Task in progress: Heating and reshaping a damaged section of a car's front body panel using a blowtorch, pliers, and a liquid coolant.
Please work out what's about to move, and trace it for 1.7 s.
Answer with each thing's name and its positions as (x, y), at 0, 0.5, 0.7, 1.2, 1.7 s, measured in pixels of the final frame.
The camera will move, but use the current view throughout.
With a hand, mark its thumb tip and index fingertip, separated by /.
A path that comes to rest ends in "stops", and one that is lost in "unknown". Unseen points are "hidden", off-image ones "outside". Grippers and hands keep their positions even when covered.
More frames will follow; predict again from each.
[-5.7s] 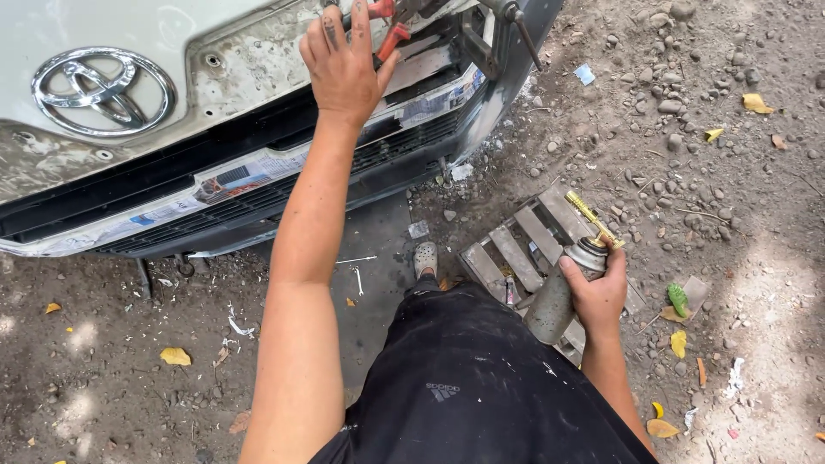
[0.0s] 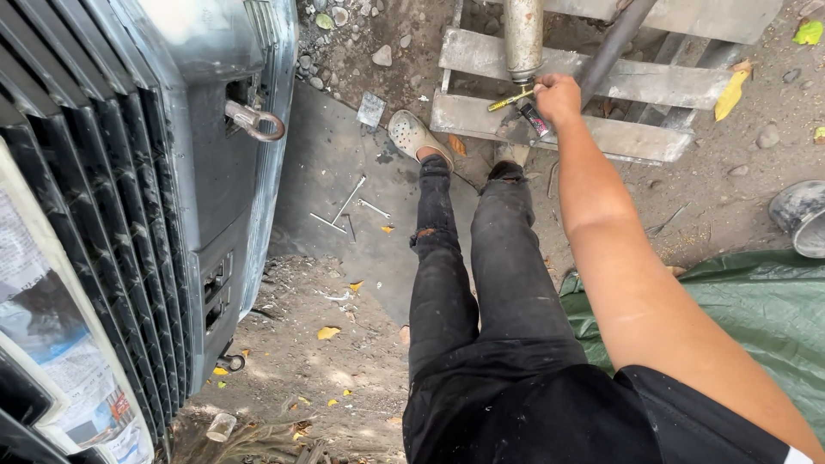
gas canister blowtorch with brass nozzle: (522, 45) (525, 71) stops
right hand: (537, 85)/(538, 80) (525, 91)/(543, 71) (536, 122)/(554, 106) (578, 285)/(582, 278) (525, 277)/(527, 267)

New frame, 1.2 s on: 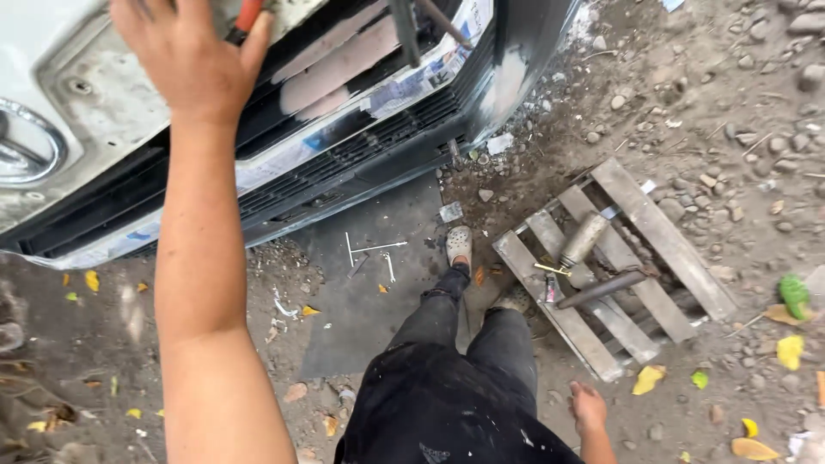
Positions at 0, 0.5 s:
red and black handled pliers: (246, 15) (231, 23)
left hand: (254, 38)/outside (239, 59)/outside
right hand: (572, 380)/(575, 380) (547, 341)/(549, 337)

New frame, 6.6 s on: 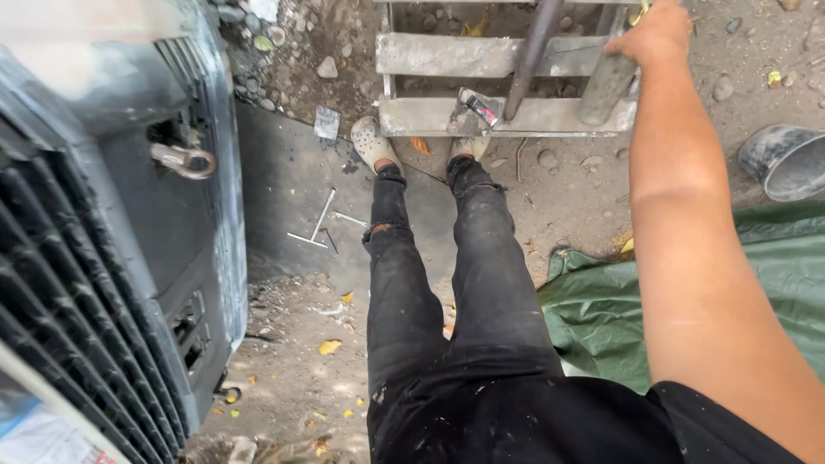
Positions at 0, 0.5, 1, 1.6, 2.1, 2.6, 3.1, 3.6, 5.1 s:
gas canister blowtorch with brass nozzle: (614, 71) (607, 21) (607, 21) (607, 21) hidden hidden hidden hidden hidden
right hand: (607, 47)/(664, 7) (624, 60)/(689, 20) (468, 325)/(476, 295) (393, 322)/(404, 289) (343, 336)/(350, 300) outside outside outside outside

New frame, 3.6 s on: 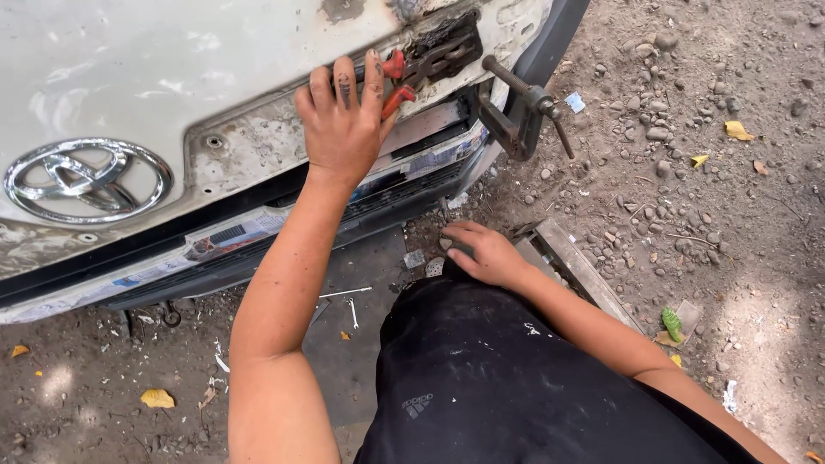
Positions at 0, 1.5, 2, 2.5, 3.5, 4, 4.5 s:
left hand: (394, 103)/(368, 55) (393, 105)/(360, 50) (371, 144)/(323, 70) (370, 136)/(327, 75) (369, 130)/(324, 69) (422, 72)/(403, 25) unknown
right hand: (449, 253)/(441, 228) (402, 95)/(370, 108) (405, 93)/(363, 111) (454, 177)/(433, 183) (514, 261)/(521, 265) (499, 259)/(506, 258) (491, 228)/(497, 239)

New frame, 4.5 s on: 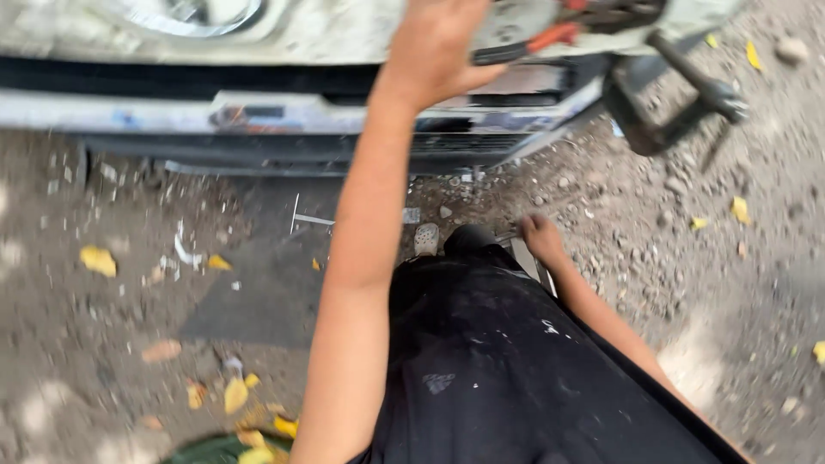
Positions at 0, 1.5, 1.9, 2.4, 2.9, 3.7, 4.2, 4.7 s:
right hand: (523, 217)/(523, 230) (536, 97)/(616, 60) (531, 97)/(613, 55) (514, 137)/(534, 102) (499, 248)/(504, 246) (514, 262)/(518, 256) stops

